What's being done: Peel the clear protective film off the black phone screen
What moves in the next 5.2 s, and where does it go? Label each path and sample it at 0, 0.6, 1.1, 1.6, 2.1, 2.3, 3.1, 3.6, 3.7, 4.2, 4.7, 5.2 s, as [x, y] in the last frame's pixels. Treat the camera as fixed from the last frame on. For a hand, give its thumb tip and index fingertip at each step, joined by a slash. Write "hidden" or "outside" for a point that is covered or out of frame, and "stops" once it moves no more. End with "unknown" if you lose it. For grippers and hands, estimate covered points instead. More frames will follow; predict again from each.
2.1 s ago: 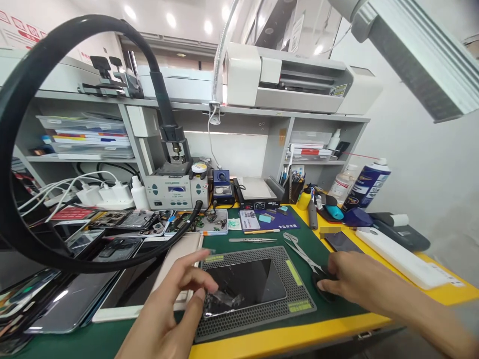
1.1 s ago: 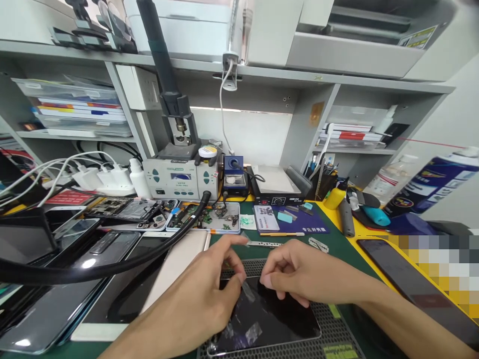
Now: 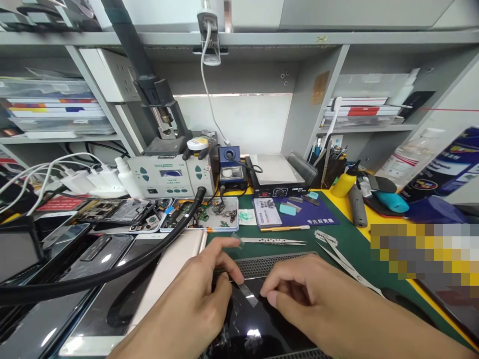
small clear film piece: [239, 242] [243, 244] [238, 244] [238, 244] [240, 245] [240, 245] [243, 251] stops
left hand: [231, 271]/[236, 247] [236, 275]/[240, 249] [234, 274]/[237, 250] [233, 271]/[237, 250] [231, 270]/[239, 252] [230, 274]/[239, 253] [230, 276]/[242, 257] stops
right hand: [272, 290]/[269, 311] [273, 287]/[267, 304] [276, 304]/[263, 317] [283, 315]/[262, 319] [283, 316]/[260, 319] [283, 316]/[260, 319] [283, 319]/[256, 316] [278, 314]/[254, 308] [278, 314]/[254, 308] [276, 315]/[252, 303] [275, 313]/[250, 301] [271, 317]/[247, 299]

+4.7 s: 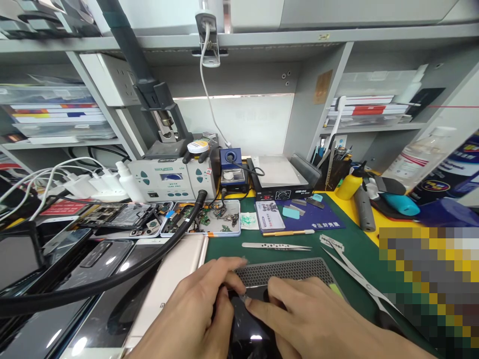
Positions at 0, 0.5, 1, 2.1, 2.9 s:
small clear film piece: [245, 261] [243, 261] [239, 256] [232, 254] [230, 251]
left hand: [226, 285]/[248, 264] [226, 285]/[247, 265] [223, 279]/[243, 260] [215, 280]/[236, 258] [216, 276]/[233, 254]
right hand: [280, 325]/[253, 311] [275, 328]/[250, 309] [276, 333]/[247, 312] [268, 312]/[243, 287] [277, 317]/[241, 308]

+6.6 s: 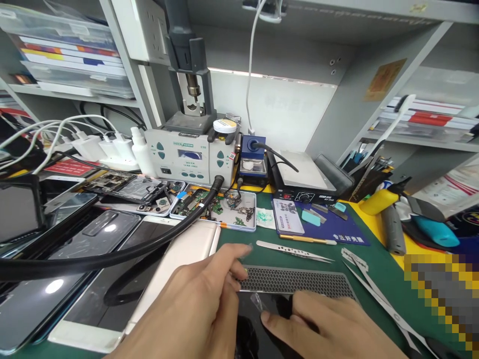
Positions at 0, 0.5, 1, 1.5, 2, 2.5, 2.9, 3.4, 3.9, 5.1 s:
small clear film piece: [249, 249] [249, 248] [245, 244] [244, 243] [245, 245] [246, 246] [246, 246] [246, 245] [245, 246] [241, 244]
left hand: [221, 286]/[247, 251] [230, 276]/[250, 248] [230, 272]/[243, 248] [232, 271]/[241, 248] [232, 263]/[240, 249] [231, 266]/[243, 250] [238, 273]/[244, 251] [234, 277]/[247, 251] [231, 277]/[245, 249] [220, 284]/[239, 252]

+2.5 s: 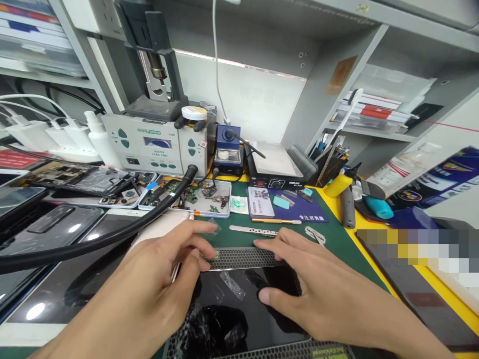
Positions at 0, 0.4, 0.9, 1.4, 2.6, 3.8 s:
small clear film piece: [215, 228] [214, 228] [213, 226] [213, 228] [209, 226] [240, 270]
left hand: [198, 247]/[212, 232] [204, 253]/[213, 233] [201, 256]/[214, 232] [198, 257]/[214, 231] [187, 264]/[207, 234] [199, 285]/[246, 269]
right hand: [268, 291]/[257, 246] [256, 303]/[249, 248] [251, 303]/[245, 248] [238, 306]/[237, 254] [237, 309]/[246, 312] [239, 269]/[254, 295]

